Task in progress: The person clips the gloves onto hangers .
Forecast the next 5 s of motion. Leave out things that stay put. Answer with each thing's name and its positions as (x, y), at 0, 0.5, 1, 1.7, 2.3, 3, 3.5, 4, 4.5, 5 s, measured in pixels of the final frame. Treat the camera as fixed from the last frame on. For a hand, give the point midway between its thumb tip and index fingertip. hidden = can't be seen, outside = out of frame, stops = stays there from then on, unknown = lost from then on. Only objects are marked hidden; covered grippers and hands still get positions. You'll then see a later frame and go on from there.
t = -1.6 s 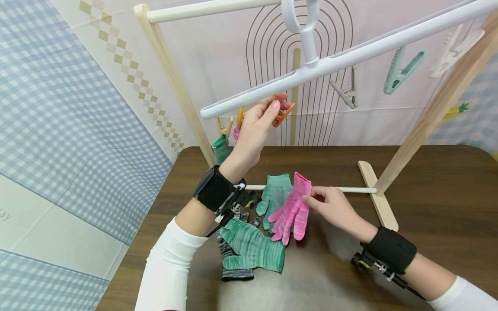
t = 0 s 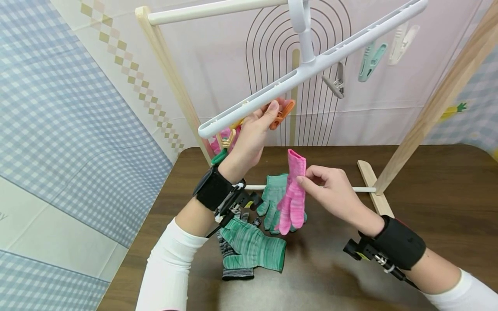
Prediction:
pink knit glove: (293, 193) (290, 188) (280, 176) (281, 164) (282, 157) (282, 156) (280, 155) stops
right hand: (302, 182) (298, 176) (293, 170) (294, 162) (296, 156) (297, 153) (296, 155) (296, 157) (296, 161) (296, 163)

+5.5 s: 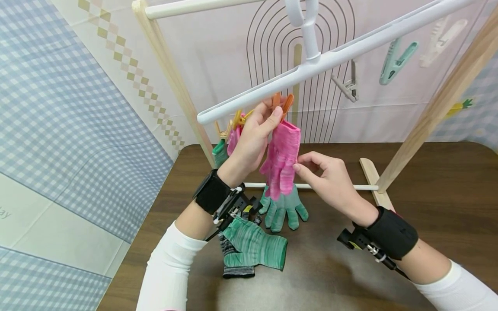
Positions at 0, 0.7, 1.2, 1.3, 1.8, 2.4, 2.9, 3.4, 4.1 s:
left hand: (284, 104) (280, 102) (277, 104) (276, 105) (272, 110) (268, 128) (267, 152) (265, 176) (274, 200)
right hand: (297, 166) (306, 168) (314, 168) (315, 168) (320, 171) (324, 172) (329, 172) (333, 171) (339, 167)

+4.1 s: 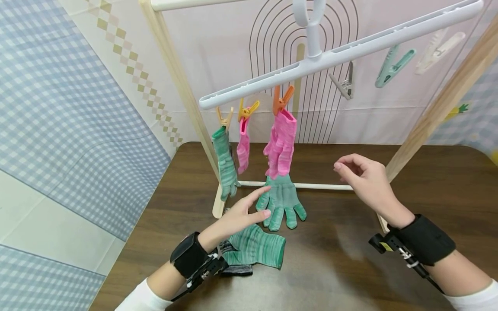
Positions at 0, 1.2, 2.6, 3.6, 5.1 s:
grey clothespin: (345, 86) (345, 86) (345, 86) (345, 86) (336, 69)
left hand: (273, 198) (280, 235) (280, 237) unknown
right hand: (337, 167) (346, 149) (347, 113) (344, 86) (331, 68)

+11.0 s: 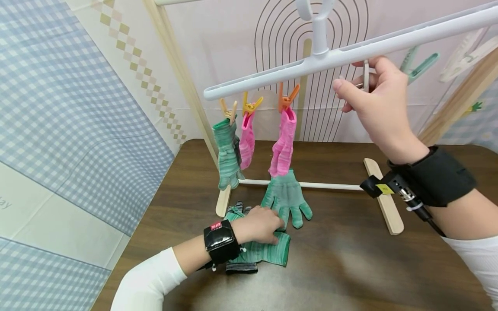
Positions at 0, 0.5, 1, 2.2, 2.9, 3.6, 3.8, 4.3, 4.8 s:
green striped glove: (258, 247) (258, 247) (260, 246) (258, 250) (275, 241) (300, 216) (307, 206) (320, 195) (331, 180)
white plastic clip hanger: (321, 61) (321, 62) (322, 59) (313, 63) (312, 63) (312, 66) stops
grey clothespin: (362, 82) (366, 80) (364, 75) (354, 87) (355, 88) (353, 90) (353, 90) (352, 93) (351, 94)
left hand: (282, 236) (278, 239) (279, 238) (274, 239) (290, 227) (302, 200) (302, 190) (310, 175) (320, 159)
right hand: (343, 76) (347, 75) (346, 71) (336, 82) (336, 84) (333, 88) stops

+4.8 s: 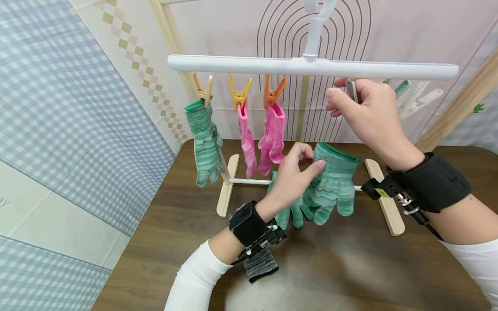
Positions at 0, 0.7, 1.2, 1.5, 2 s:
green striped glove: (331, 182) (337, 170) (338, 162) stops
grey clothespin: (350, 93) (351, 98) (350, 103) stops
left hand: (319, 160) (322, 145) (322, 138) stops

